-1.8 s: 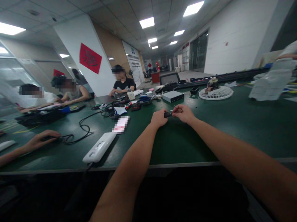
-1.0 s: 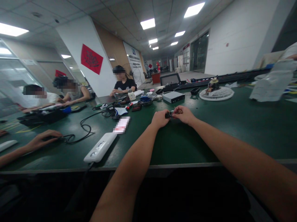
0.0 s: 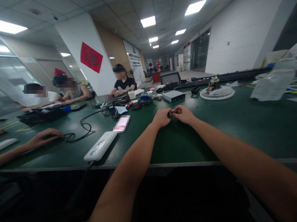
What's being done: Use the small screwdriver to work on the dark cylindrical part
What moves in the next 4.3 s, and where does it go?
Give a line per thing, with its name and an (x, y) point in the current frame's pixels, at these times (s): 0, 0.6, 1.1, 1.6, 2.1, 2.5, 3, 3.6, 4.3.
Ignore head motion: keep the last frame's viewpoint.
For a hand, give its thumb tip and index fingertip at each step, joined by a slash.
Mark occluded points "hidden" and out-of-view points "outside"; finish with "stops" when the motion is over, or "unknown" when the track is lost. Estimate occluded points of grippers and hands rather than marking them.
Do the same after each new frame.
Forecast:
small screwdriver: (177, 112) (174, 110) (172, 111) (172, 113) stops
left hand: (171, 117)/(173, 114) (165, 115)/(167, 111) (164, 116)/(168, 114) (164, 116)/(167, 115) (168, 116)/(165, 116) (169, 117)/(166, 117) (170, 115)/(166, 116) (165, 115)/(166, 115) (164, 116)/(166, 116)
right hand: (171, 114)/(174, 112) (172, 106)/(171, 111) (173, 105)/(169, 113) (170, 112)/(168, 115) (170, 113)/(169, 118) (170, 111)/(169, 117) (171, 112)/(170, 118) (171, 112)/(171, 118) (171, 111)/(173, 118)

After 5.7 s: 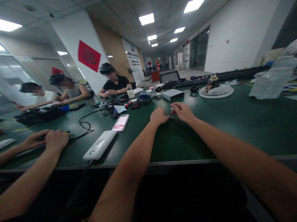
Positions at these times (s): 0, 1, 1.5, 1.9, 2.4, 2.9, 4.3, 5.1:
left hand: (169, 116)/(165, 116) (169, 115)/(170, 110) (169, 116)/(168, 110) (171, 116)/(170, 112) (172, 117)/(172, 112) (171, 117)/(172, 112) (166, 114)/(166, 110) (166, 114)/(166, 111)
right hand: (171, 106)/(170, 107) (176, 113)/(175, 109) (176, 113)/(176, 109) unknown

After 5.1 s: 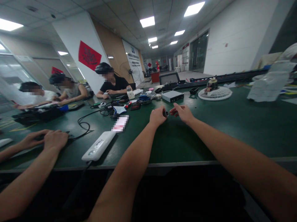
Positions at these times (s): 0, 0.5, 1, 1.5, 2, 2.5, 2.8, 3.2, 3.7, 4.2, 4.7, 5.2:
right hand: (173, 102)/(171, 112) (173, 103)/(171, 111) (172, 105)/(171, 112) (173, 103)/(172, 111) (171, 122)/(173, 115) (177, 115)/(176, 109) (172, 114)/(176, 109) (172, 114)/(176, 109) (174, 104)/(172, 108) (175, 102)/(172, 111) stops

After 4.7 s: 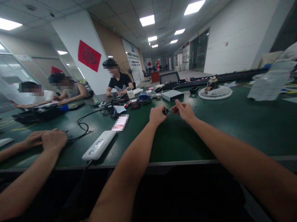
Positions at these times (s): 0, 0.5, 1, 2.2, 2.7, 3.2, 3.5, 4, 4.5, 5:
small screwdriver: (174, 109) (174, 108) (175, 110) (177, 112) (176, 112) (177, 109) (178, 111) (180, 114) (178, 109) (178, 111)
left hand: (167, 114)/(166, 110) (167, 114)/(166, 111) (168, 115)/(167, 111) (166, 112)/(165, 108) (163, 114)/(162, 109) (162, 114)/(162, 109) (162, 115)/(162, 110) (163, 115)/(163, 110) (171, 118)/(170, 113) (172, 118)/(173, 113)
right hand: (175, 99)/(172, 110) (175, 99)/(172, 109) (174, 100)/(173, 109) (175, 116)/(176, 114) (174, 120)/(173, 114) (171, 110)/(175, 113) (176, 113)/(180, 114) (182, 124)/(179, 118) (174, 114)/(176, 109) (172, 115)/(176, 111)

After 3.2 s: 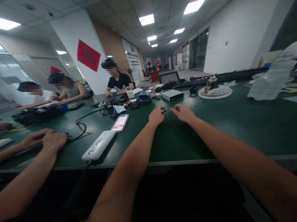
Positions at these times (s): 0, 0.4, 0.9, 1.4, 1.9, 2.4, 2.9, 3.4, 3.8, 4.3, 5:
dark cylindrical part: (163, 110) (163, 110) (163, 111) (168, 114) (169, 114) (164, 111) stops
left hand: (162, 114)/(162, 109) (162, 114)/(162, 109) (163, 115)/(162, 110) (171, 117)/(170, 113) (172, 118)/(173, 113) (167, 114)/(165, 110) (169, 114)/(166, 110) (169, 115)/(167, 110) (169, 115)/(167, 110) (169, 115)/(167, 110) (167, 114)/(164, 110)
right hand: (170, 109)/(174, 112) (176, 112)/(180, 114) (181, 123)/(179, 117) (173, 114)/(176, 109) (172, 115)/(176, 111) (178, 98)/(173, 108) (179, 97)/(173, 109) (179, 98)/(175, 109) (180, 97)/(175, 107) (179, 97)/(174, 107) (174, 111)/(175, 112)

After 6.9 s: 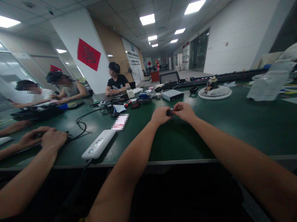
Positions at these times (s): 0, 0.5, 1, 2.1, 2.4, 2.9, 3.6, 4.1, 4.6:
right hand: (172, 113)/(174, 110) (171, 115)/(175, 112) (174, 105)/(176, 105) (181, 97)/(180, 101) (180, 97)/(179, 102) (181, 96)/(180, 102) (180, 99)/(179, 103) stops

